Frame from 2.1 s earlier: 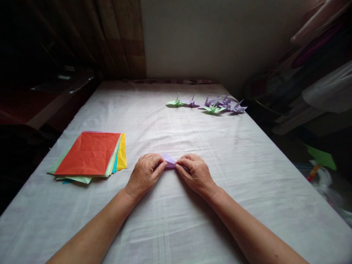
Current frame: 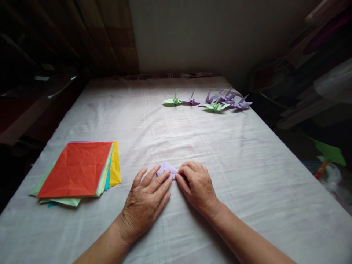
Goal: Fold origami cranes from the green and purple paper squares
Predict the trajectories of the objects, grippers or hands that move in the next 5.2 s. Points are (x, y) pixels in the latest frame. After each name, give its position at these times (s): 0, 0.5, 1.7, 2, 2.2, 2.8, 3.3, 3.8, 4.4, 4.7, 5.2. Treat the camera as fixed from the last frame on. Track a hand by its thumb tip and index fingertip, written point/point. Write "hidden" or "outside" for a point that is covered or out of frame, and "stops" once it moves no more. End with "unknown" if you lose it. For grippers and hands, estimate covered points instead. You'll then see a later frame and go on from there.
partly folded purple origami paper: (167, 171) (167, 170) (167, 171) (165, 171) (165, 176) (166, 178) (169, 176) (171, 182) stops
left hand: (168, 192)/(175, 181) (169, 192)/(174, 178) (160, 191)/(166, 179) (158, 188)/(165, 178) (156, 186)/(162, 173) (158, 184)/(164, 178) (161, 193)/(170, 183) (170, 201)/(172, 183) (174, 203)/(175, 185) (172, 201)/(175, 183) (171, 197)/(174, 184)
right hand: (177, 174)/(179, 178) (174, 175)/(177, 176) (181, 174)/(175, 173) (179, 177)/(172, 174) (169, 183)/(170, 175) (172, 186)/(167, 174) (178, 195)/(170, 180) (177, 193)/(172, 183) (173, 181)/(170, 166) (172, 177)/(172, 159) (177, 196)/(174, 190)

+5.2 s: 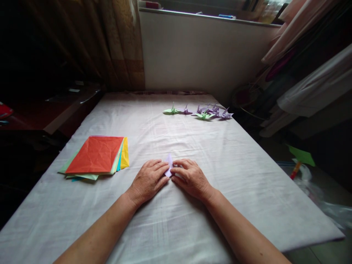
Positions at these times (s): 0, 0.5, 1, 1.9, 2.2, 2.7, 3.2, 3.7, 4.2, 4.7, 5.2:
left hand: (168, 178)/(171, 169) (165, 172)/(165, 173) (166, 168)/(163, 171) (165, 168)/(162, 169) (163, 168)/(163, 168) (161, 165)/(165, 164) (164, 171)/(165, 165) (162, 166)/(163, 158) (159, 165)/(165, 164) (162, 167)/(165, 166) (165, 173)/(174, 164)
right hand: (173, 177)/(170, 172) (174, 172)/(172, 173) (174, 169)/(176, 172) (170, 167)/(174, 169) (175, 168)/(176, 169) (177, 165)/(175, 167) (175, 170)/(173, 166) (179, 166)/(174, 158) (185, 166)/(179, 159) (178, 174)/(171, 166) (177, 168)/(175, 169)

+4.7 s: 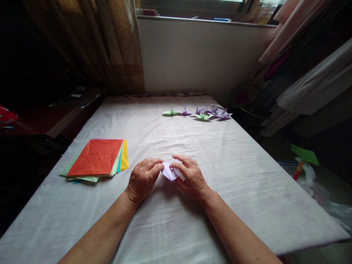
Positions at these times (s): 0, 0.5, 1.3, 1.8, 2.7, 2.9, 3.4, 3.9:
partly folded purple origami paper: (170, 172) (169, 173) (165, 169) (164, 178) (164, 164) (166, 162) (166, 164) (164, 166)
left hand: (160, 168)/(164, 167) (164, 174)/(173, 164) (157, 163)/(156, 162) (159, 170)/(164, 156) (161, 167)/(161, 161) (167, 173)/(166, 168) (164, 170)/(164, 171) (159, 168)/(160, 168)
right hand: (177, 174)/(170, 166) (176, 169)/(174, 170) (176, 168)/(174, 166) (173, 170)/(170, 158) (173, 166)/(174, 173) (173, 166)/(174, 173) (175, 163)/(176, 171) (171, 171)/(170, 171)

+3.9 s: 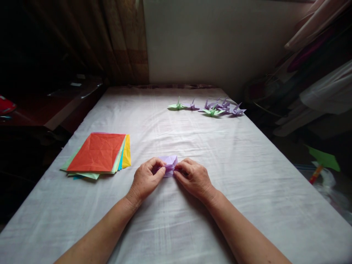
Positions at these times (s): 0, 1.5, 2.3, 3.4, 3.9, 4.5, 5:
partly folded purple origami paper: (169, 166) (166, 168) (164, 169) (162, 172) (162, 174) stops
left hand: (163, 168)/(164, 168) (158, 163)/(158, 159) (158, 161)/(159, 163) (161, 157)/(160, 160) (163, 159)/(163, 156) (163, 157)/(162, 158) (161, 156)/(161, 160)
right hand: (176, 171)/(174, 171) (174, 162)/(172, 161) (174, 158)/(170, 165) (167, 166)/(165, 165) (168, 162)/(168, 166) stops

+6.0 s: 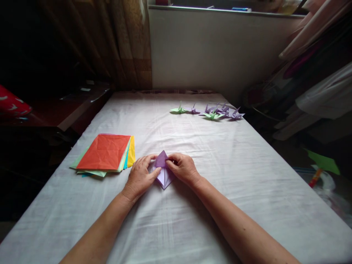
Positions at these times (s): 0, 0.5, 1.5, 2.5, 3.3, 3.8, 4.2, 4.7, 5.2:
left hand: (159, 168)/(159, 158) (157, 167)/(157, 164) (159, 163)/(161, 163) (159, 166)/(161, 166) stops
right hand: (168, 161)/(164, 162) (168, 161)/(165, 163) (167, 160)/(164, 162) (174, 162)/(169, 158) (169, 164)/(169, 157) (168, 159)/(167, 160) (168, 157)/(167, 159) (168, 156)/(166, 156) (170, 152)/(166, 155)

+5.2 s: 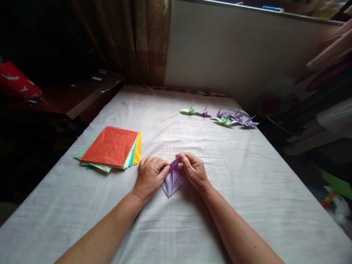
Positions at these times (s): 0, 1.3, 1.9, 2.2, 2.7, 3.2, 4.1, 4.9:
partly folded purple origami paper: (173, 178) (172, 177) (171, 178) (173, 175) (174, 177) (172, 177) (172, 177) (173, 167)
left hand: (169, 167)/(169, 169) (169, 164)/(167, 169) (168, 169)/(167, 163) (168, 189)/(170, 189) (173, 196)/(177, 187) (171, 205)/(174, 195) (171, 200)/(174, 199) (172, 193)/(174, 193)
right hand: (180, 156)/(175, 158) (176, 157)/(174, 158) (175, 155)/(174, 157) (175, 154)/(173, 155) (174, 156)/(173, 158) (175, 156)/(174, 158) (175, 156)/(174, 154) (172, 180)/(166, 169)

